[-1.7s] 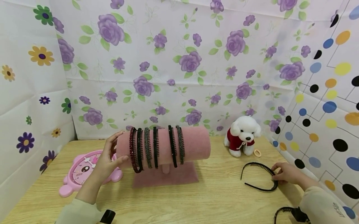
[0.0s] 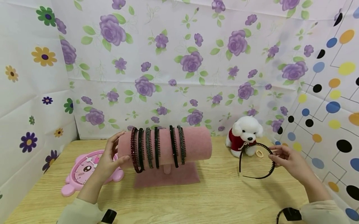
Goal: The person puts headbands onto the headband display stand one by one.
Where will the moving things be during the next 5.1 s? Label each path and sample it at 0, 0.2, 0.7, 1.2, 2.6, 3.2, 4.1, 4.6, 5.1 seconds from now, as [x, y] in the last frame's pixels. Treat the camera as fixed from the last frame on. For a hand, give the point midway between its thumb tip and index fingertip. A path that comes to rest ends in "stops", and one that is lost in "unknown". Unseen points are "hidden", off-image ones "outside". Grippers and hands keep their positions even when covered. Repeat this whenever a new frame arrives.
black toothed headband: [265, 147] [263, 145] [255, 141] [243, 139] [210, 136] [209, 137] [208, 139] stops
right hand: [264, 150] [261, 148] [252, 145] [239, 142] [207, 139] [205, 141] [206, 144] [205, 143] [203, 140]

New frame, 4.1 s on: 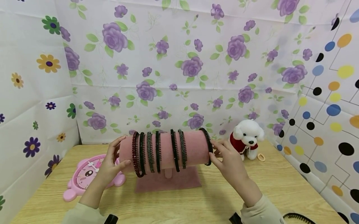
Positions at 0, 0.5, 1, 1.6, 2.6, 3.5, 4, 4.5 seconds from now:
black toothed headband: [209, 142] [207, 142] [208, 144] [207, 144] [200, 145] [194, 145] [191, 146] [191, 146]
right hand: [207, 147] [206, 146] [204, 143] [202, 144] [195, 145] [190, 146] [187, 146] [191, 144]

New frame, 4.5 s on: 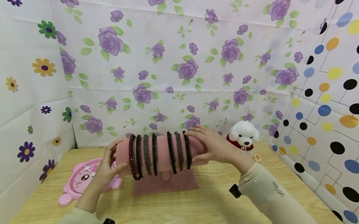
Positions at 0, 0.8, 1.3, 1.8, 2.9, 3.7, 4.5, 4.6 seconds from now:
black toothed headband: [286, 208] [286, 208] [286, 208] [286, 208] [286, 208] [293, 202] [283, 178] [280, 174]
right hand: [187, 146] [211, 150] [233, 163] [254, 176] [292, 207] [296, 213] [288, 194] [286, 191]

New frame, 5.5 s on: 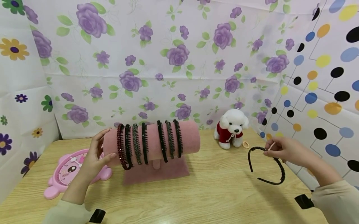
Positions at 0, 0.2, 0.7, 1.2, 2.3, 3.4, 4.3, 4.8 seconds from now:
black toothed headband: [275, 158] [269, 155] [251, 144] [233, 131] [204, 129] [196, 135] [192, 136] [191, 136]
right hand: [260, 151] [254, 148] [239, 138] [224, 127] [194, 122] [189, 125] [187, 133] [186, 133]

